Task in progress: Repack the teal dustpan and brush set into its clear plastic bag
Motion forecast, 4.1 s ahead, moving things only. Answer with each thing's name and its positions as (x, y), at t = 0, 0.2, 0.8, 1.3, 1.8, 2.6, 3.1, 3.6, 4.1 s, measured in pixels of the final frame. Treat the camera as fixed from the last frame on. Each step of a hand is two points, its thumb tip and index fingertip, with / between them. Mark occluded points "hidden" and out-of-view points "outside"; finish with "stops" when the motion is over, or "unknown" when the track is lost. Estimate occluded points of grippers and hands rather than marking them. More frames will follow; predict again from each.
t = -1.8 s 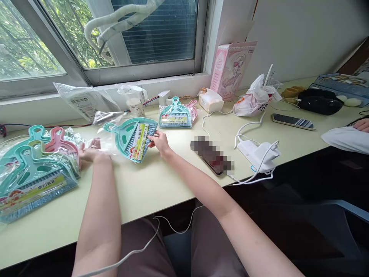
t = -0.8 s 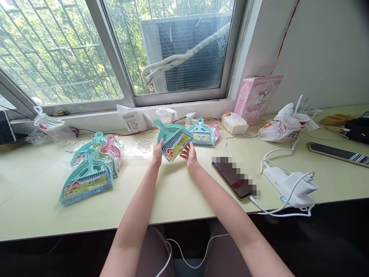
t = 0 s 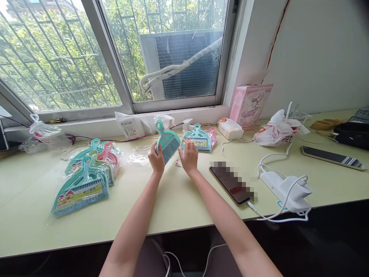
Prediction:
teal dustpan: (166, 143) (177, 147) (177, 148) (149, 142) (165, 155) (175, 156) (174, 157) (160, 163) (161, 165)
teal hand brush: (167, 142) (180, 144) (180, 145) (189, 145) (184, 163) (175, 153) (174, 155) (192, 159) (191, 163)
left hand: (160, 145)/(160, 141) (176, 150)/(174, 144) (175, 147)/(177, 148) (135, 142)/(140, 147) (156, 150)/(158, 150) (175, 150)/(174, 144) (169, 146)/(170, 147) (151, 152)/(152, 154) (156, 154)/(152, 158)
right hand: (181, 149)/(183, 141) (179, 148)/(180, 143) (182, 146)/(183, 144) (191, 137)/(186, 143) (185, 154)/(188, 157) (181, 147)/(178, 149) (184, 151)/(183, 148) (199, 148)/(196, 148) (198, 153)/(199, 153)

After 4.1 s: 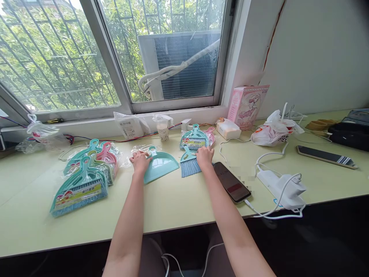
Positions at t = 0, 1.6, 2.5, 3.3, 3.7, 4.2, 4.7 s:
teal dustpan: (159, 165) (173, 163) (158, 145) stops
teal hand brush: (190, 162) (173, 160) (159, 145) stops
left hand: (155, 154)/(150, 158) (170, 151)/(171, 148) (154, 145)/(152, 145) (154, 146)/(151, 145) stops
right hand: (196, 152)/(197, 153) (177, 150)/(179, 153) (182, 166)/(182, 159) (173, 163)/(172, 158) (167, 167)/(169, 166) (169, 170)/(169, 163) (175, 171)/(173, 159)

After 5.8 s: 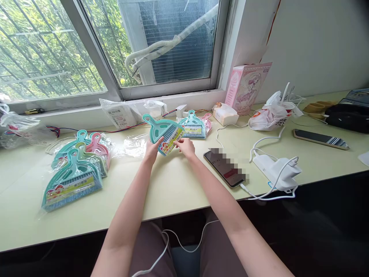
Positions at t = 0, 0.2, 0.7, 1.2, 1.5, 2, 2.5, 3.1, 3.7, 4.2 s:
teal dustpan: (164, 133) (166, 133) (167, 133) (169, 134) (168, 140) (165, 146) (169, 135) (168, 138) (170, 133) (169, 131)
teal hand brush: (165, 134) (167, 134) (168, 134) (170, 135) (168, 140) (166, 146) (169, 136) (169, 138) (170, 133) (170, 131)
clear plastic bag: (134, 146) (134, 146) (134, 146) (134, 146) (131, 144) (129, 145) (134, 123) (150, 122) (154, 122) (158, 120)
left hand: (163, 137)/(158, 131) (168, 141)/(161, 133) (167, 141)/(161, 132) (148, 139)/(143, 135) (146, 148)/(146, 147) (143, 143)/(144, 143) (151, 135)/(154, 135) (154, 135)/(158, 133) (160, 137)/(163, 133) (149, 129)/(151, 127)
right hand: (174, 142)/(175, 146) (173, 141)/(176, 146) (171, 140)/(177, 138) (174, 141)/(178, 138) (172, 143)/(176, 141) (170, 147)/(173, 144) (174, 140)/(178, 137) (171, 141)/(175, 137) (172, 137)/(175, 136) (172, 137)/(177, 135)

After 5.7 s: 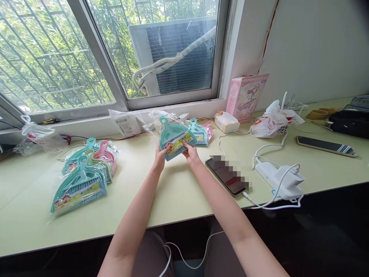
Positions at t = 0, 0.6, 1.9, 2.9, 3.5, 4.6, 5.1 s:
teal dustpan: (175, 138) (181, 134) (178, 136) (172, 137) (173, 137) (170, 138) (155, 140)
teal hand brush: (175, 138) (181, 134) (178, 137) (173, 138) (173, 138) (170, 139) (156, 141)
colorful paper label: (179, 143) (184, 140) (181, 142) (176, 143) (176, 145) (173, 145) (158, 146)
clear plastic bag: (169, 132) (177, 129) (174, 131) (170, 134) (171, 135) (169, 138) (155, 142)
left hand: (172, 145)/(168, 140) (174, 144)/(159, 134) (169, 147)/(172, 147) (169, 145)/(168, 142) (169, 144)/(168, 142) (169, 150)/(168, 144) (153, 150)/(153, 146)
right hand: (181, 140)/(184, 140) (187, 138)/(190, 136) (183, 141)/(186, 140) (176, 145)/(180, 142) (175, 146)/(180, 140) (175, 145)/(177, 142) (180, 144)/(171, 139)

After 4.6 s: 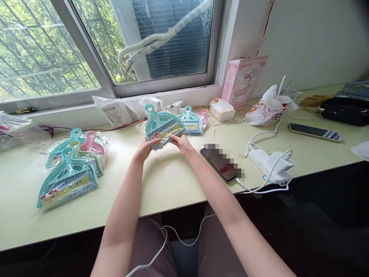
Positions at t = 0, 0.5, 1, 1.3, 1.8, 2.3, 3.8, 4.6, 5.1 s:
teal dustpan: (162, 128) (148, 130) (157, 138) (157, 137) (153, 137) (152, 133) (121, 140) stops
teal hand brush: (163, 129) (149, 131) (158, 138) (157, 137) (154, 138) (152, 134) (122, 140) stops
colorful paper label: (166, 135) (151, 136) (160, 142) (161, 142) (156, 143) (154, 141) (124, 144) stops
clear plastic bag: (161, 128) (148, 131) (157, 138) (157, 138) (153, 137) (152, 132) (121, 139) stops
bagged teal dustpan and brush set: (191, 122) (191, 122) (191, 122) (191, 122) (191, 122) (191, 122) (191, 122) (181, 124) (174, 130)
left hand: (162, 139)/(161, 134) (145, 141)/(144, 137) (152, 147)/(152, 141) (156, 149)/(156, 143) (153, 144)/(155, 136) (154, 139)/(154, 139) (116, 142)/(119, 141) (142, 138)/(145, 133) (143, 138)/(149, 137)
right hand: (168, 135)/(170, 132) (173, 133)/(164, 129) (170, 130)/(170, 132) (173, 133)/(172, 134) (173, 134)/(173, 135) (174, 135)/(174, 133) (185, 136)/(183, 126) (196, 129)/(201, 122) (195, 127)/(194, 125)

